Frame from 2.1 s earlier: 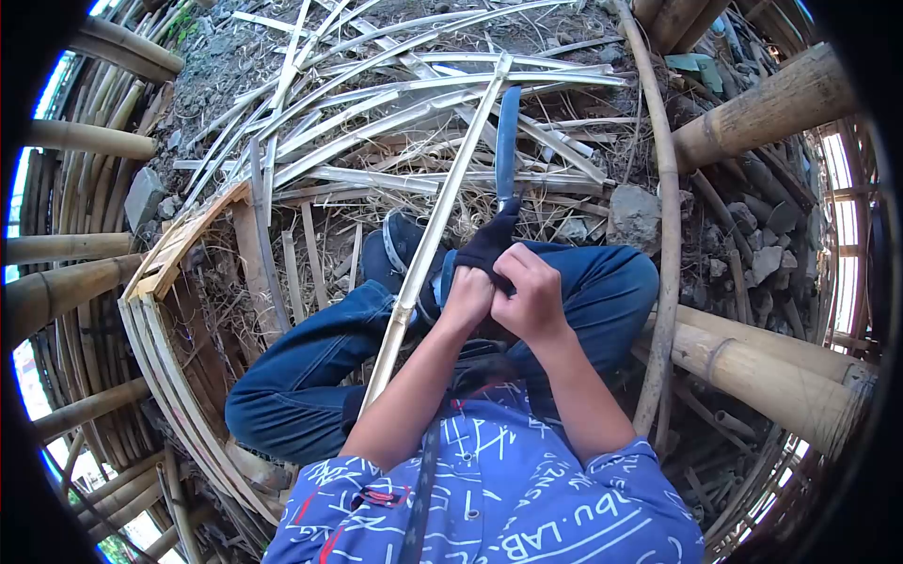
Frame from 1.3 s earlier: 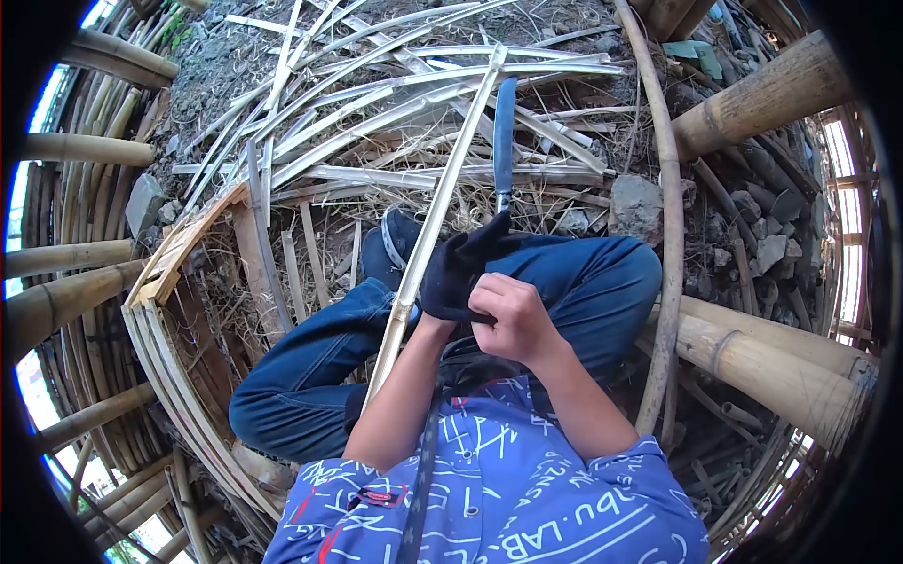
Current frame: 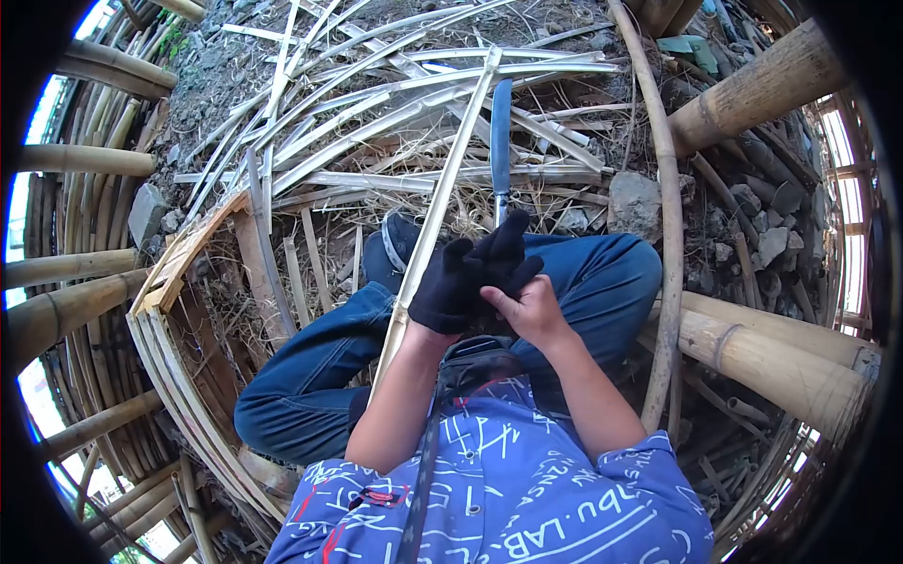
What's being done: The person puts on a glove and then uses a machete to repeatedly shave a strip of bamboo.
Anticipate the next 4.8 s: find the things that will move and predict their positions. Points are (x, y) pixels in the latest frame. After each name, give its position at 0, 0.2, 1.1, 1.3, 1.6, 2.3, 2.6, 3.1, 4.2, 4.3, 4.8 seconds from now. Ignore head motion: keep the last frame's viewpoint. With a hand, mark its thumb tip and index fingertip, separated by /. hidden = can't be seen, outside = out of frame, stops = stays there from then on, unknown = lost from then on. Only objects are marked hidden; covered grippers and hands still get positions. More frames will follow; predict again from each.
left hand: (466, 235)/(515, 219) (481, 245)/(509, 219) (468, 244)/(480, 203) (437, 243)/(477, 205) (432, 243)/(485, 213) (472, 243)/(492, 208) (460, 240)/(495, 206) (399, 266)/(460, 201) (426, 233)/(487, 176) (437, 225)/(489, 178) (439, 220)/(475, 157)
right hand: (486, 282)/(491, 286) (496, 282)/(497, 296) (513, 266)/(506, 282) (510, 271)/(505, 287) (472, 314)/(502, 303) (490, 308)/(499, 303) (510, 259)/(510, 265) (541, 252)/(534, 263) (448, 333)/(474, 302) (447, 335)/(468, 311) (458, 363)/(470, 358)

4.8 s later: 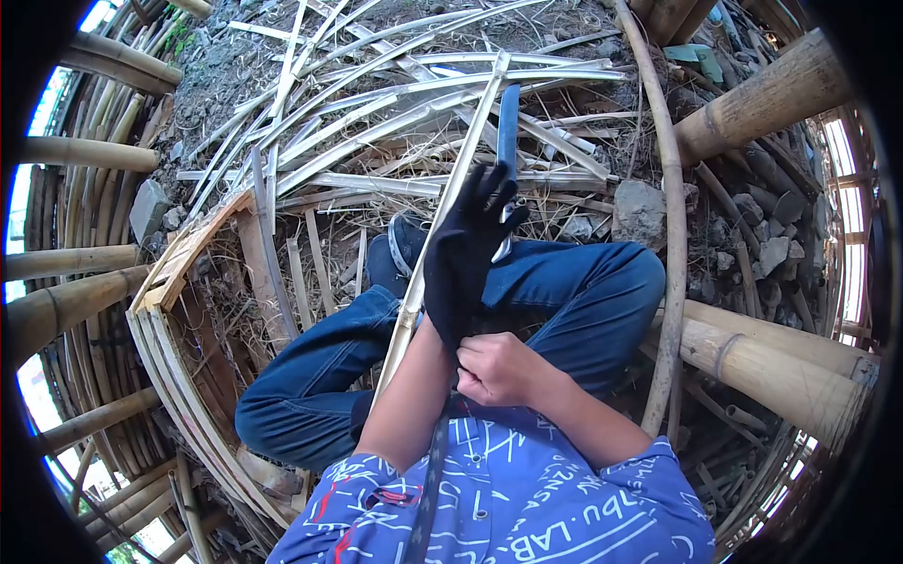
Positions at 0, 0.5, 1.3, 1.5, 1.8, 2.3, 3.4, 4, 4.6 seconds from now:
left hand: (452, 227)/(487, 164) (497, 287)/(509, 234) (508, 258)/(541, 272) (477, 235)/(510, 214) (505, 240)/(497, 209) (529, 243)/(508, 215) (532, 265)/(520, 227) (513, 224)/(493, 194) (546, 270)/(552, 233)
right hand: (464, 369)/(477, 364) (499, 340)/(507, 337) (525, 305)/(526, 297) (475, 350)/(503, 327) (465, 359)/(478, 357) (486, 321)/(503, 314) (499, 316)/(500, 307) (484, 342)/(492, 325) (473, 368)/(491, 364)

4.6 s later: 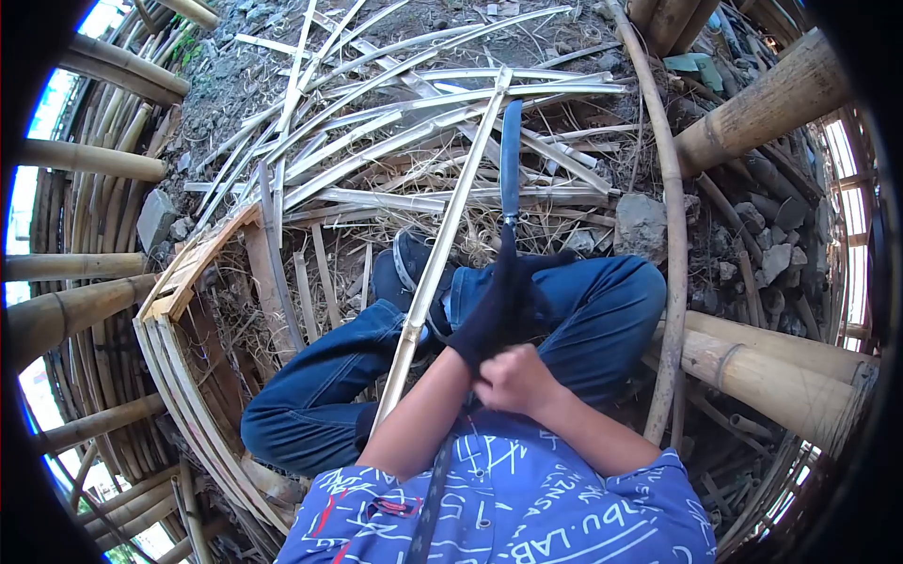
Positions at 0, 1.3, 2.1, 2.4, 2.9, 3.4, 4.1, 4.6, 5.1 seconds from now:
steel machete: (509, 179) (509, 179) (508, 183) (509, 183) (530, 169) (611, 156) (408, 285) (408, 281) (424, 208)
long bamboo strip: (444, 243) (444, 243) (444, 243) (449, 250) (442, 234) (454, 225) (491, 201) (488, 201) (496, 208)
left hand: (547, 285)/(553, 249) (371, 272)/(448, 199) (404, 356)/(374, 323) (422, 395)/(429, 399) (423, 341)/(433, 363) (426, 351)/(436, 371) (449, 376)/(446, 385) (444, 388)/(446, 402) (449, 393)/(450, 405)
right hand: (476, 381)/(493, 378) (473, 329)/(478, 333) (504, 244)/(519, 238) (500, 241)/(516, 246) (533, 211)/(532, 226) (559, 247)/(573, 246) (518, 277)/(530, 273) (530, 272)/(543, 271) (544, 247)/(554, 245)

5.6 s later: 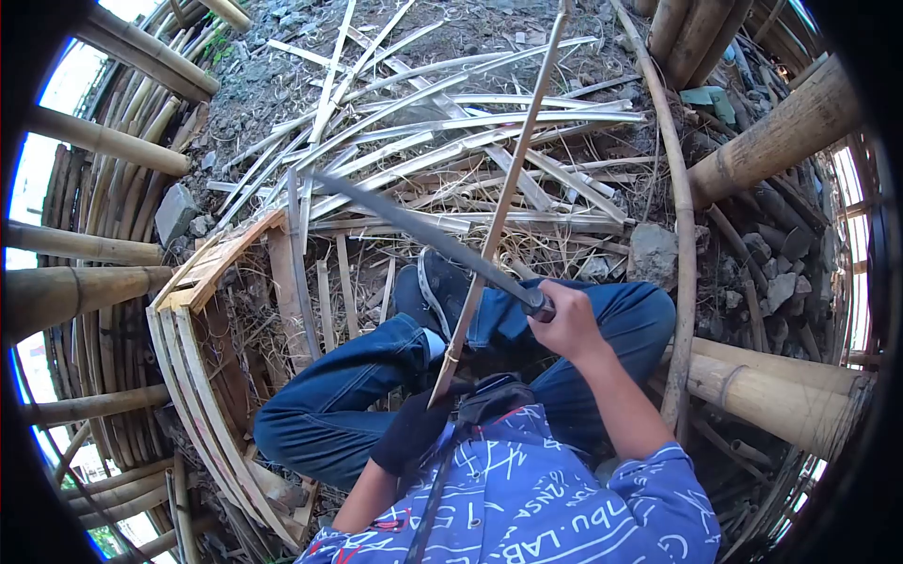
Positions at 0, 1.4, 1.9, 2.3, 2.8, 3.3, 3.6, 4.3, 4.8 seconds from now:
steel machete: (444, 244) (413, 345) (401, 382) (404, 319) (425, 225) (435, 199) (376, 340) (407, 314) (508, 133)
long bamboo strip: (499, 219) (477, 225) (471, 223) (501, 218) (503, 209) (497, 206) (488, 211) (513, 215) (533, 213)
left hand: (453, 400)/(468, 387) (448, 388)/(450, 408) (448, 380)/(453, 400) (464, 391)/(467, 403) (458, 402)/(460, 418) (455, 392)/(462, 408) (453, 376)/(464, 391) (473, 385)/(476, 395) (472, 401)/(474, 409)
right hand: (532, 306)/(536, 290) (520, 323)/(528, 311) (526, 332)/(532, 322) (530, 295)/(539, 285) (551, 261)/(559, 260) (538, 294)/(549, 283) (532, 313)/(541, 302) (545, 298)/(553, 286) (584, 229)/(592, 225)

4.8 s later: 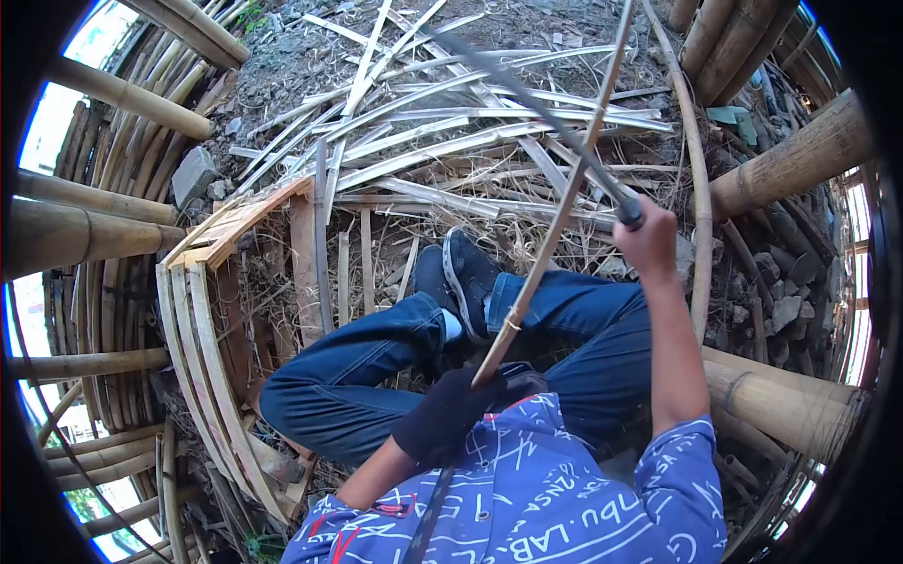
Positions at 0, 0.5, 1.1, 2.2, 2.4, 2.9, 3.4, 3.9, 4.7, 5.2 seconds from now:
steel machete: (553, 123) (525, 133) (450, 220) (453, 177) (436, 259) (513, 94) (438, 275) (509, 130) (474, 145) (432, 304)
long bamboo strip: (567, 202) (559, 206) (533, 184) (532, 177) (539, 195) (534, 196) (543, 195) (539, 199) (501, 211) (498, 213)
left hand: (498, 378)/(498, 387) (494, 382)/(497, 388) (470, 394)/(478, 395) (450, 436)/(453, 430) (451, 435)/(453, 431) (446, 441)/(445, 439) (443, 433)/(441, 434) (444, 437)/(442, 430) (431, 448)/(429, 450) (429, 444)/(426, 445)
right hand: (616, 221)/(624, 218) (608, 235)/(616, 234) (598, 231)/(612, 216) (622, 212)/(630, 208) (588, 247)/(599, 235) (648, 160)/(655, 158) (588, 261)/(602, 251) (646, 193)/(654, 189) (618, 186)/(628, 175) (570, 270)/(582, 262)

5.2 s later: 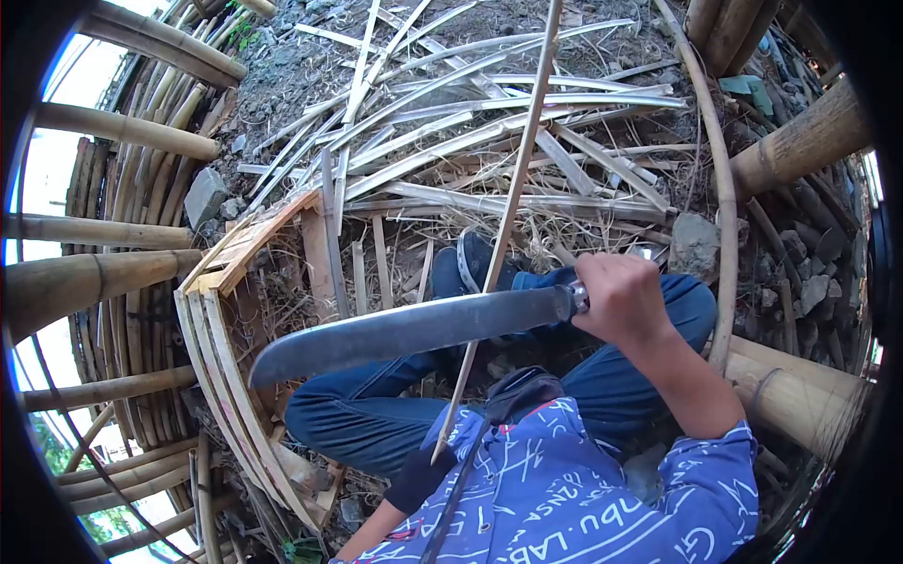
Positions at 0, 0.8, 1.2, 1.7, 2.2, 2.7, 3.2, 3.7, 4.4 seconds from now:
steel machete: (437, 323) (446, 304) (582, 136) (541, 181) (575, 94) (505, 156) (565, 134) (619, 98) (483, 265)
long bamboo strip: (509, 211) (489, 212) (498, 208) (501, 186) (550, 174) (559, 180) (553, 196) (579, 218) (535, 234)
left hand: (451, 453)/(448, 454) (445, 462)/(440, 457) (443, 454)/(440, 459) (449, 399)/(445, 398) (459, 423)/(455, 416) (453, 426)/(446, 424) (447, 429)/(443, 430) (456, 449)/(453, 460) (472, 446)/(468, 453)
right hand: (584, 276)/(595, 268) (578, 251)/(589, 246) (606, 180)/(611, 182) (547, 329)/(562, 328) (609, 248)/(621, 254) (591, 298)/(599, 290) (577, 292)/(585, 283) (627, 208)/(645, 223) (563, 360)/(564, 348)

